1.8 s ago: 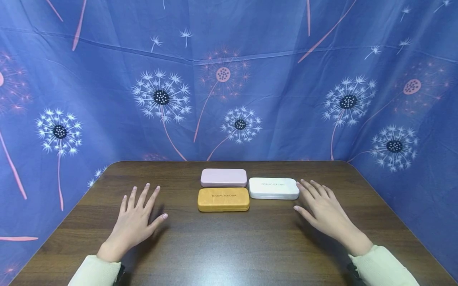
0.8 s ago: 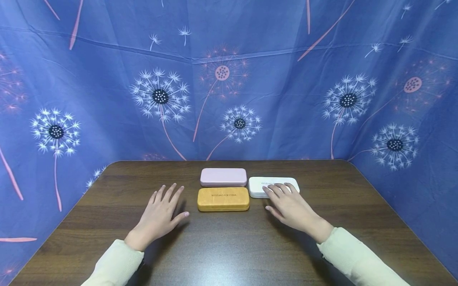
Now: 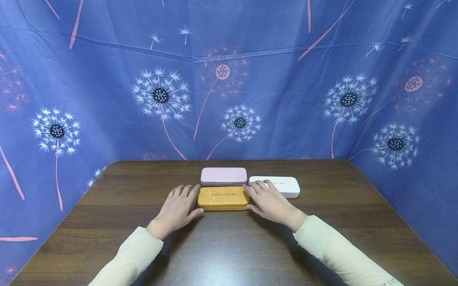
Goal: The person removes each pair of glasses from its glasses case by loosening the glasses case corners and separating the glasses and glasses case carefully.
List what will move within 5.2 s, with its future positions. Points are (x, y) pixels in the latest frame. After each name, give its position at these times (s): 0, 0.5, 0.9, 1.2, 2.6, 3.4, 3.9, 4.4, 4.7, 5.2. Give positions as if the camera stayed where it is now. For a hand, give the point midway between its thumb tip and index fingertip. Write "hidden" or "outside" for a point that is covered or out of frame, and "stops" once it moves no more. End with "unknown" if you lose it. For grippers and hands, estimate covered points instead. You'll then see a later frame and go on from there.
orange glasses case: (223, 198) (223, 198) (224, 198) (224, 198) (226, 203) (230, 213) stops
left hand: (204, 199) (208, 200) (208, 200) (208, 200) (209, 204) (212, 215) (212, 217) stops
right hand: (250, 197) (244, 199) (244, 199) (244, 199) (247, 203) (251, 215) stops

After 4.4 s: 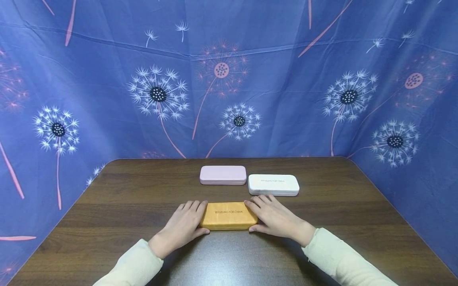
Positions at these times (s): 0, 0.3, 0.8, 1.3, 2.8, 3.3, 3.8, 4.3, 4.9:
right hand: (251, 218) (251, 217) (251, 217) (250, 218) (251, 213) (251, 210) (250, 207) (250, 199) (251, 198)

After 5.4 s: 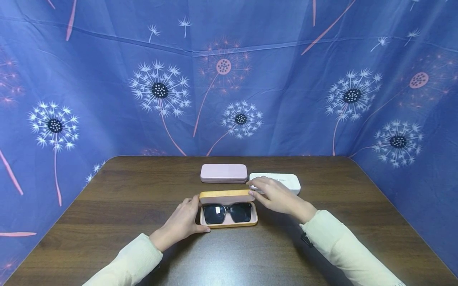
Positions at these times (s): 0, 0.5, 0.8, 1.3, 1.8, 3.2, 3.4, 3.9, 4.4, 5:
right hand: (252, 190) (253, 193) (251, 196) (243, 208) (238, 217) (235, 212) stops

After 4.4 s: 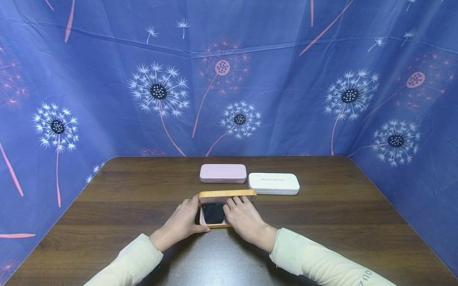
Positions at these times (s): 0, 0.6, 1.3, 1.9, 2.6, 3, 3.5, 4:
black sunglasses: (225, 213) (225, 213) (225, 213) (226, 212) (238, 212) (251, 213) (266, 212) (281, 209)
right hand: (235, 213) (234, 213) (233, 213) (234, 211) (245, 213) (259, 213) (274, 213) (289, 209)

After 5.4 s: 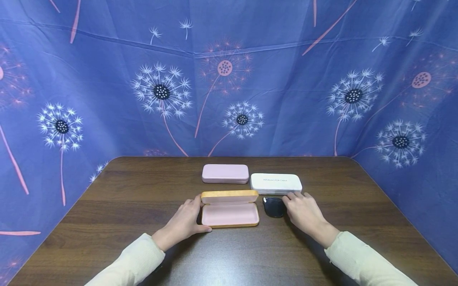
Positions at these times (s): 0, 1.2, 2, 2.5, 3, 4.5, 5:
right hand: (294, 207) (281, 201) (261, 195) (250, 191) (248, 190) (245, 199) (246, 205)

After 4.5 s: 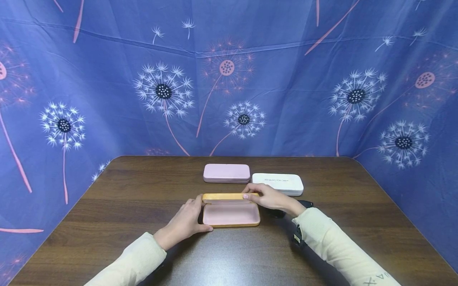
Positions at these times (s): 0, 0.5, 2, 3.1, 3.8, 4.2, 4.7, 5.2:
orange glasses case: (231, 211) (231, 212) (231, 213) (232, 213) (221, 209) (207, 207) (188, 203) (173, 202)
left hand: (212, 215) (212, 214) (214, 216) (214, 216) (203, 211) (189, 209) (171, 207) (156, 206)
right hand: (247, 199) (247, 205) (248, 219) (256, 216) (245, 212) (231, 210) (213, 208) (198, 205)

